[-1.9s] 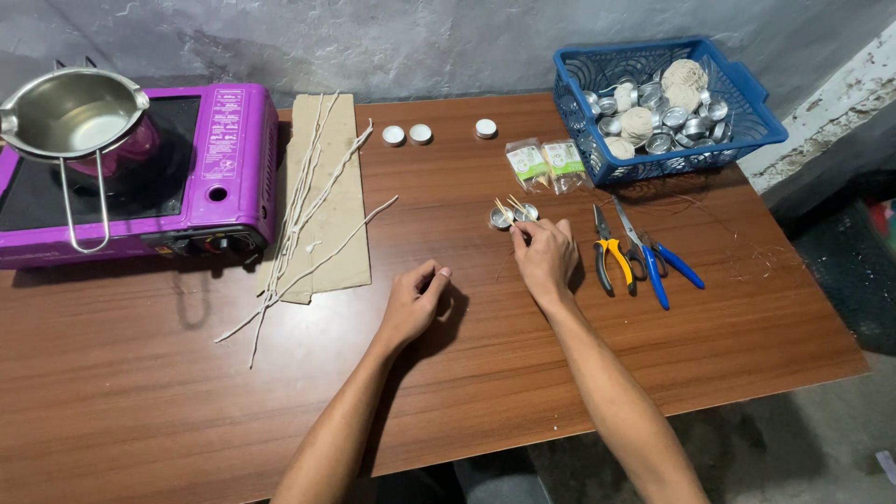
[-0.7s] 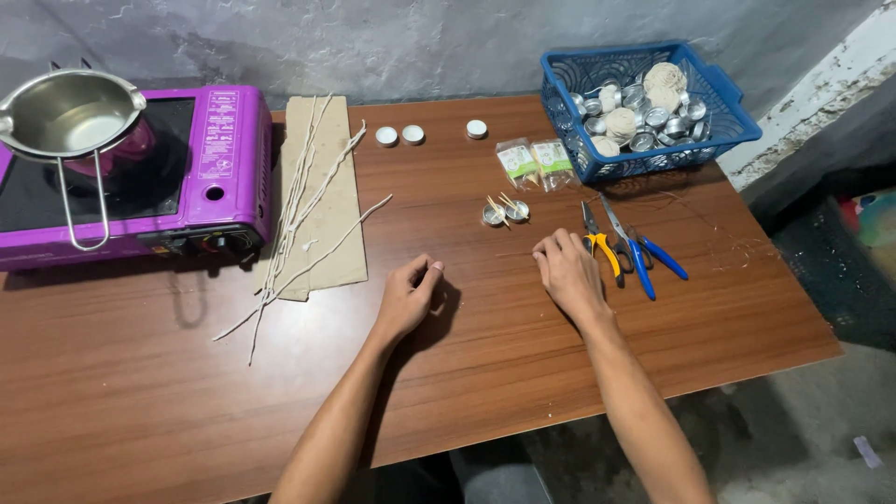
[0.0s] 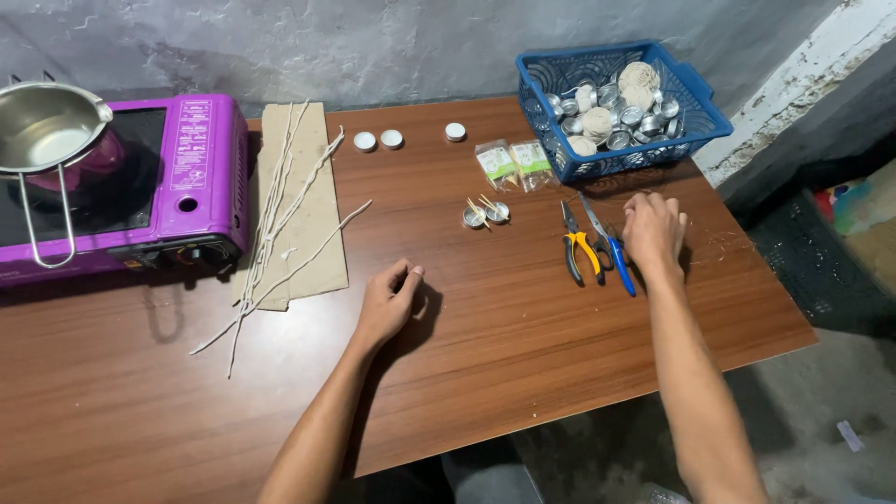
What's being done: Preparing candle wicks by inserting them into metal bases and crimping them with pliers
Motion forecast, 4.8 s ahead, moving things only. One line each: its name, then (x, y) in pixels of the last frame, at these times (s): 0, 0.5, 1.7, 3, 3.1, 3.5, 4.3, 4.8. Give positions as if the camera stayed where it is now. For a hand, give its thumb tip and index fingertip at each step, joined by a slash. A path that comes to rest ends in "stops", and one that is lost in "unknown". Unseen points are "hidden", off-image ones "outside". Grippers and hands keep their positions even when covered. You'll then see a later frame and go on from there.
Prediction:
black-handled scissors: (599, 235) (599, 235) (599, 235) (611, 235) (609, 235) (603, 236) (651, 256) (546, 291)
long white wick string: (287, 277) (287, 277) (287, 275) (293, 276) (291, 276) (288, 274) (292, 271) (314, 272)
left hand: (417, 271)/(417, 286) (417, 272)/(417, 288) (323, 249)/(306, 234) (329, 249)/(324, 246) (330, 246)/(326, 244) (329, 245)/(326, 246) (340, 246)/(337, 247) (362, 248)/(357, 250)
right hand: (629, 213)/(631, 212) (616, 216)/(616, 213) (610, 248)/(616, 247) (613, 256)/(625, 252) (615, 256)/(625, 253) (619, 254)/(624, 254) (667, 263)/(652, 255) (546, 316)/(535, 315)

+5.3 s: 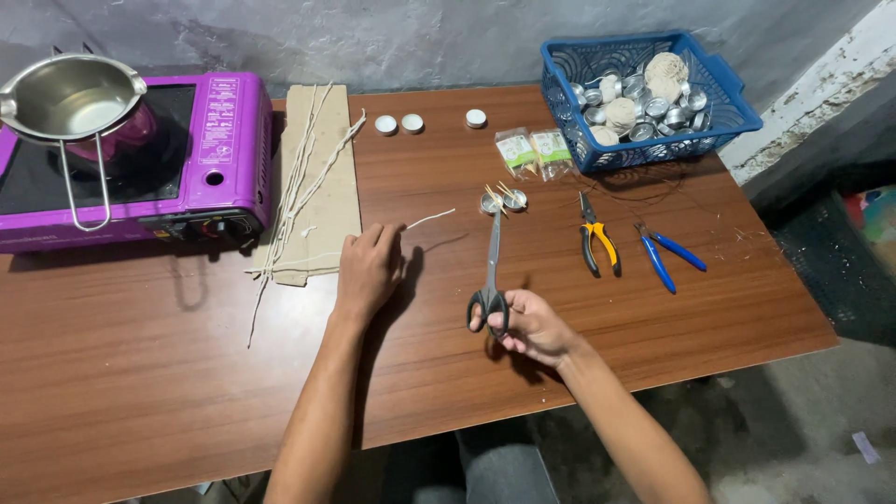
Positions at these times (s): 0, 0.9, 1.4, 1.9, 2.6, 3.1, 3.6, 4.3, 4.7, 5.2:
black-handled scissors: (491, 280) (469, 265) (470, 264) (473, 270) (477, 270) (583, 229) (636, 241) (630, 240) stops
long white wick string: (350, 255) (360, 258) (362, 258) (365, 261) (356, 259) (299, 259) stops
left hand: (398, 249)/(404, 230) (414, 245)/(415, 248) (417, 250)/(419, 250) (422, 256)/(427, 256) (416, 249)/(419, 246) (354, 231)/(349, 211) (353, 233)/(351, 218) (355, 229)/(353, 223) stops
right hand: (484, 317)/(486, 316) (459, 284)/(475, 300) (459, 281)/(474, 299) (462, 280)/(480, 303) (467, 281)/(480, 300) (582, 263)/(601, 250) (642, 264)/(654, 253) (584, 208)/(580, 203) (542, 202)/(526, 181) (534, 200)/(532, 176)

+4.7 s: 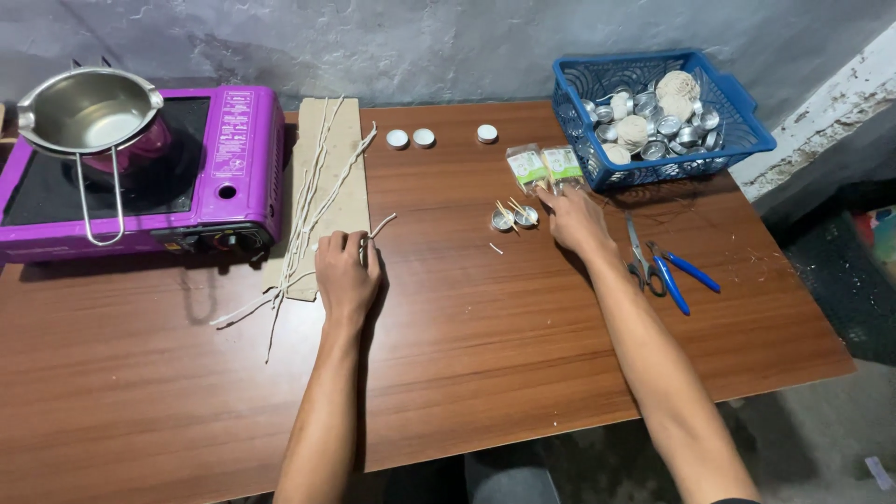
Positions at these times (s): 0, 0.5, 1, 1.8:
right hand: (554, 216)/(538, 194) (545, 214)/(543, 190) (549, 209)/(545, 190) (552, 176)/(546, 177)

